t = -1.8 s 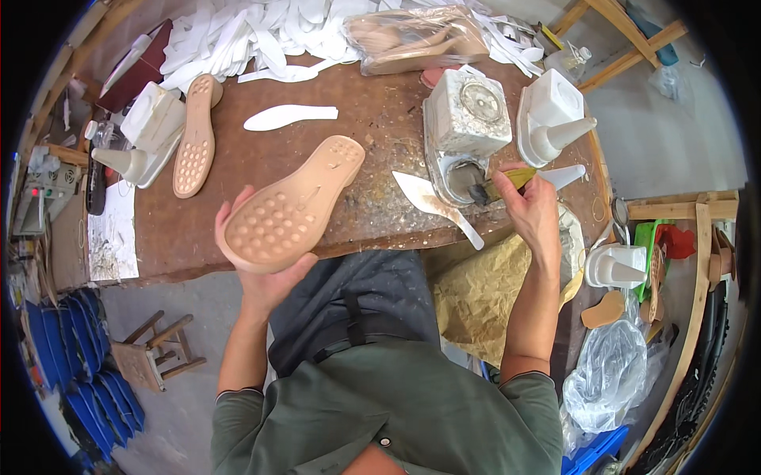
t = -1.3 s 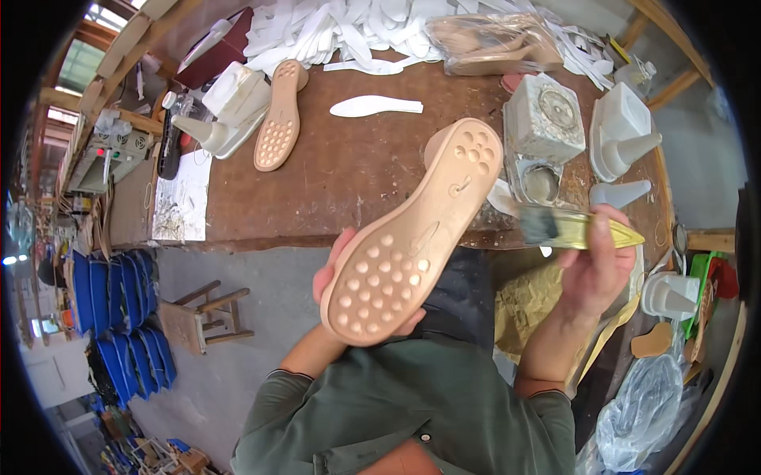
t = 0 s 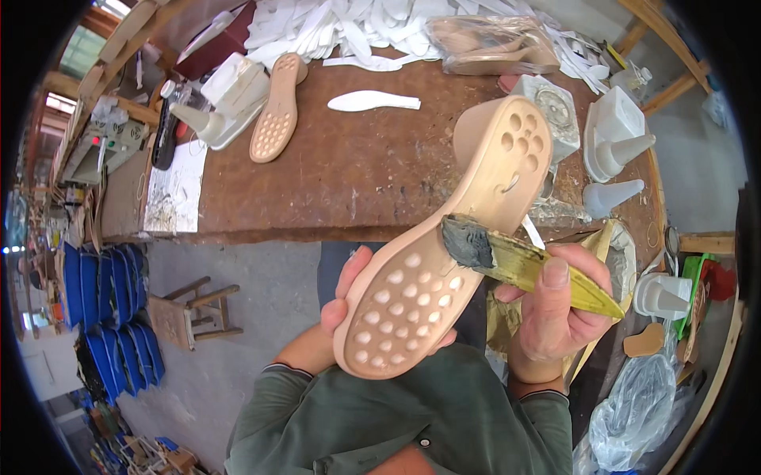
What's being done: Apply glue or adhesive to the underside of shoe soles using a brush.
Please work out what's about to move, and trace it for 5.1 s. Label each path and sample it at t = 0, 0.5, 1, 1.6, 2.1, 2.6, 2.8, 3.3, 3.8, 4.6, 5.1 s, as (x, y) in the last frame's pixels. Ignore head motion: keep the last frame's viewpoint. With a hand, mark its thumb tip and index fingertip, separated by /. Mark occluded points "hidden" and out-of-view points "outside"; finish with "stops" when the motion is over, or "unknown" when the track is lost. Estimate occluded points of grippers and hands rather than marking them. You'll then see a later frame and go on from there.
tan heeled shoe sole: (446, 243) (441, 236) (445, 241) (446, 258) (458, 291) (438, 286) (381, 254) (394, 266) (401, 264) (429, 271) (418, 212)
yellow-handled glue brush: (529, 266) (464, 297) (484, 271) (431, 336) (448, 350) (499, 318) (514, 227) (435, 243) (457, 300) (569, 177) (577, 187)
left hand: (337, 267)/(405, 235) (338, 284)/(416, 220) (347, 243)/(448, 229) (403, 342)/(374, 226) (439, 365)/(411, 257) (415, 351)/(437, 212) (308, 220)/(389, 161) (310, 215)/(408, 168) (311, 204)/(426, 166) (399, 282)/(438, 279) (392, 223)/(428, 219)
right hand: (545, 268)/(551, 247) (479, 309)/(497, 277) (517, 269)/(516, 239) (437, 344)/(452, 316) (451, 365)/(458, 337) (522, 322)/(523, 290) (539, 215)/(529, 197) (439, 240)/(438, 220) (456, 308)/(471, 280) (562, 169)/(563, 170) (577, 176)/(576, 176)

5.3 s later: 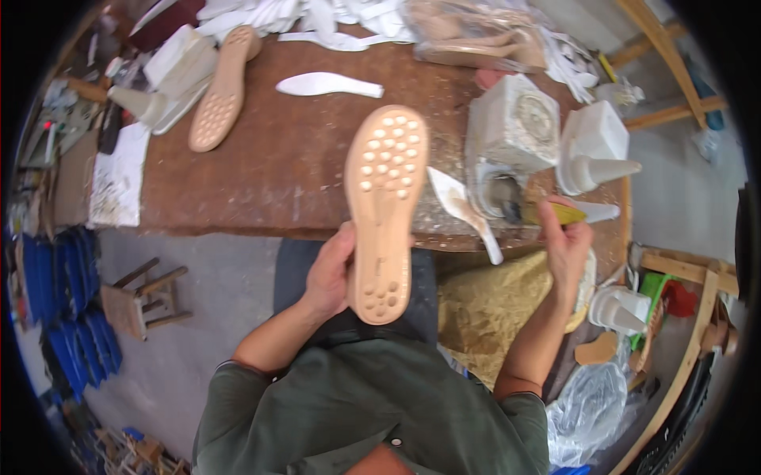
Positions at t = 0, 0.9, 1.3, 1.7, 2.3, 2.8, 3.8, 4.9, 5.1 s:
tan heeled shoe sole: (385, 214) (453, 242) (445, 241) (432, 247) (385, 270) (400, 298) (397, 294) (314, 208) (300, 210)
yellow-handled glue brush: (545, 213) (504, 296) (484, 348) (452, 381) (370, 407) (352, 427) (347, 427) (538, 234) (552, 238)
left hand: (340, 222)/(391, 218) (388, 299)/(432, 243) (384, 298)/(426, 235) (351, 281)/(413, 227) (312, 265)/(371, 251) (337, 278)/(392, 282) (334, 275)/(383, 281) (219, 226)/(312, 193) (306, 286)/(268, 214)
right hand: (543, 203)/(543, 200) (529, 293)/(527, 271) (500, 353)/(512, 326) (461, 384)/(477, 370) (377, 418)/(382, 401) (361, 436)/(342, 425) (343, 433)/(359, 402) (556, 231)/(551, 208) (563, 232)/(561, 220)

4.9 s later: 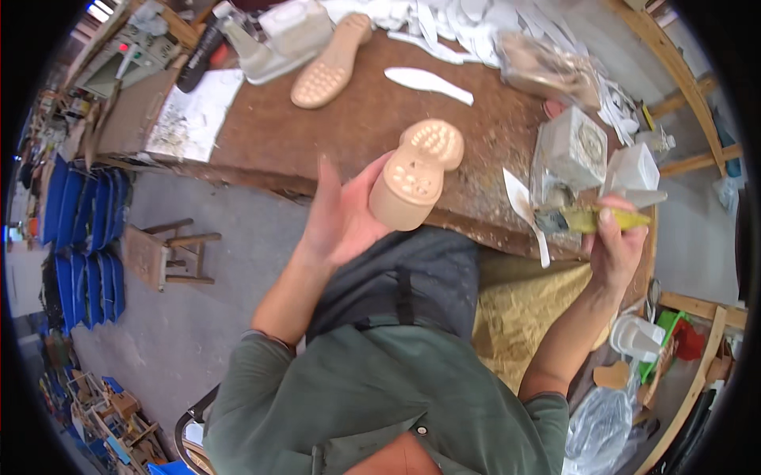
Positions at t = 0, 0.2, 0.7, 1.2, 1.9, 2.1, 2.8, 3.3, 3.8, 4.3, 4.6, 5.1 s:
tan heeled shoe sole: (416, 172) (400, 173) (672, 58) (669, 45) (669, 45) (669, 45) hidden hidden hidden hidden hidden hidden
tan heeled shoe sole: (333, 62) (333, 62) (333, 62) (333, 62) (311, 66) (384, 70) (407, 119) (428, 70) (437, 163) (466, 203) (464, 233) (479, 255)
yellow-handled glue brush: (589, 220) (594, 233) (615, 273) (608, 263) (584, 236) (590, 227) (574, 202) (585, 208) (581, 213) (599, 247) (591, 238) (629, 219)
left hand: (348, 153)/(415, 160) (395, 238)/(369, 170) (690, 103)/(672, 54) (563, 110)/(548, 96) (326, 94)/(288, 47) (404, 99)/(385, 33) (407, 160)/(441, 118) (435, 116)/(394, 14) (437, 225)/(382, 142) (390, 273)/(392, 181) (341, 233)/(406, 215) (336, 265)/(401, 229)
right hand: (602, 217)/(598, 201) (603, 228)/(601, 220) (622, 273)/(621, 264) (617, 262)/(615, 256) (589, 230)/(586, 224) (597, 224)/(595, 217) (571, 198)/(572, 197) (581, 201)/(582, 201) (579, 202)/(579, 205) (616, 241)/(611, 229) (613, 231)/(609, 220) (653, 215)/(645, 200)

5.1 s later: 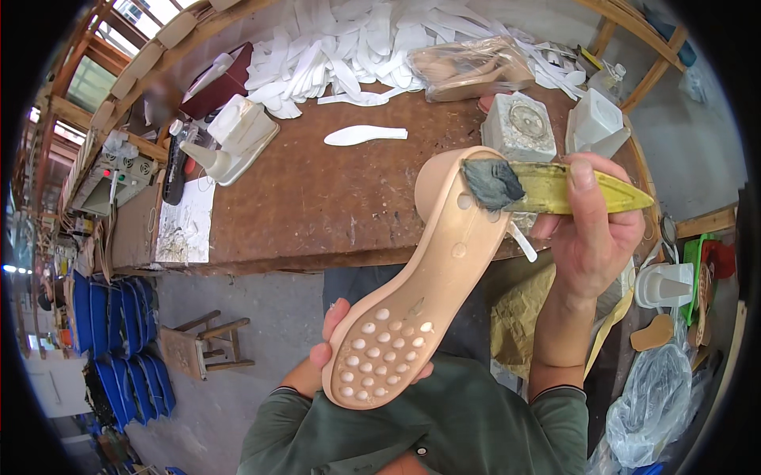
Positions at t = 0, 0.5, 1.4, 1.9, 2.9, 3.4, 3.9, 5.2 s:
tan heeled shoe sole: (422, 283) (414, 258) (404, 242) (417, 237) (418, 276) (412, 291) (346, 282) (373, 284)
yellow-handled glue brush: (553, 189) (495, 270) (433, 279) (414, 326) (405, 342) (394, 354) (438, 234) (550, 192)
left hand: (298, 323)/(355, 278) (299, 342)/(363, 268) (303, 288)/(377, 235) (327, 281)/(370, 220) (427, 358)/(348, 274) (406, 374)/(358, 260) (271, 268)/(331, 201) (325, 242)/(377, 223)
right hand: (580, 170)/(569, 157) (511, 267)/(515, 245) (439, 283)/(441, 259) (420, 332)/(424, 307) (404, 350)/(402, 326) (400, 368)/(387, 344) (452, 218)/(449, 200) (555, 181)/(552, 177)

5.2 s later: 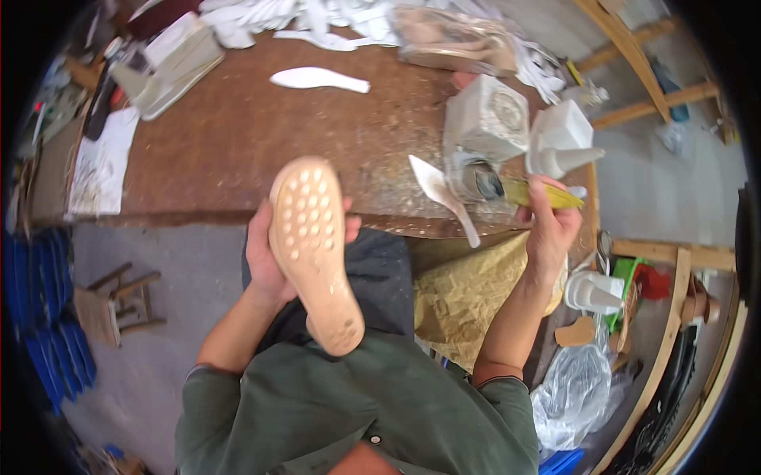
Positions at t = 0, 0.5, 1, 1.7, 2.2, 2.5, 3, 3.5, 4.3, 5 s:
tan heeled shoe sole: (314, 253) (347, 233) (364, 205) (385, 217) (407, 252) (410, 257) (412, 246) (380, 231) (368, 241) (376, 252)
yellow-handled glue brush: (527, 192) (512, 176) (524, 188) (558, 227) (478, 253) (518, 216) (464, 299) (422, 348) (416, 345) (385, 369)
left hand: (263, 195)/(328, 180) (321, 244)/(359, 239) (333, 209)/(370, 205) (341, 224)/(378, 194) (356, 289)/(396, 231) (356, 293)/(389, 236) (351, 285)/(396, 226) (314, 244)/(370, 185) (319, 215)/(378, 179) (334, 205)/(400, 197)
right hand: (536, 183)/(532, 177) (504, 169)/(505, 173) (520, 179)/(520, 185) (573, 220)/(566, 208) (505, 236)/(503, 215) (551, 210)/(545, 188) (495, 298)/(503, 269) (443, 345)/(461, 324) (436, 353)/(448, 322) (388, 373)/(408, 333)

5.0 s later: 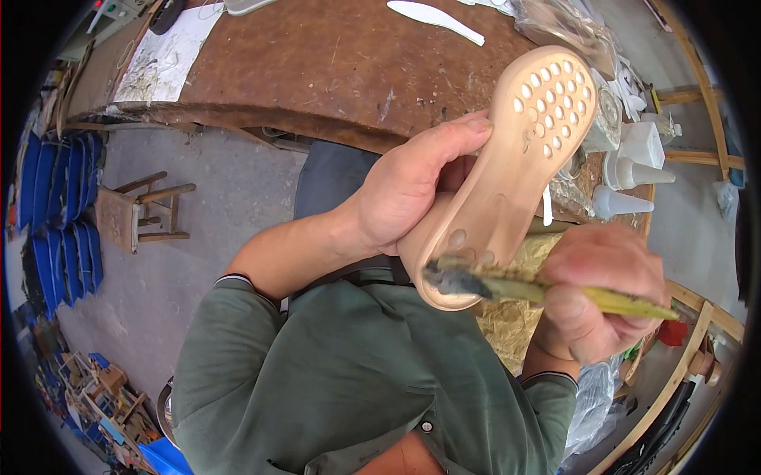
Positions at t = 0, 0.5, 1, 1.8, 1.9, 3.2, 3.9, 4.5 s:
tan heeled shoe sole: (505, 180) (484, 232) (463, 141) (604, 27) hidden hidden hidden hidden
yellow-handled glue brush: (545, 292) (534, 321) (599, 153) (628, 229) (630, 238) (601, 162) (594, 157) (594, 157)
clear plastic bag of tan soles: (568, 30) (568, 30) (568, 30) (568, 30) (568, 30) (501, 10) (372, 51) (378, 52)
left hand: (480, 118)/(532, 137) (497, 168)/(528, 192) (442, 97)/(484, 130) (535, 76)/outside (690, 113)/(677, 48) outside (352, 61)/(339, 25) (301, 71)/(306, 44)
right hand: (548, 298)/(567, 256) (495, 352)/(501, 313) (592, 168)/(587, 146) (633, 226)/(627, 215) (635, 236)/(630, 228) (596, 154)/(596, 157) (380, 50)/(400, 15) (468, 8)/outside

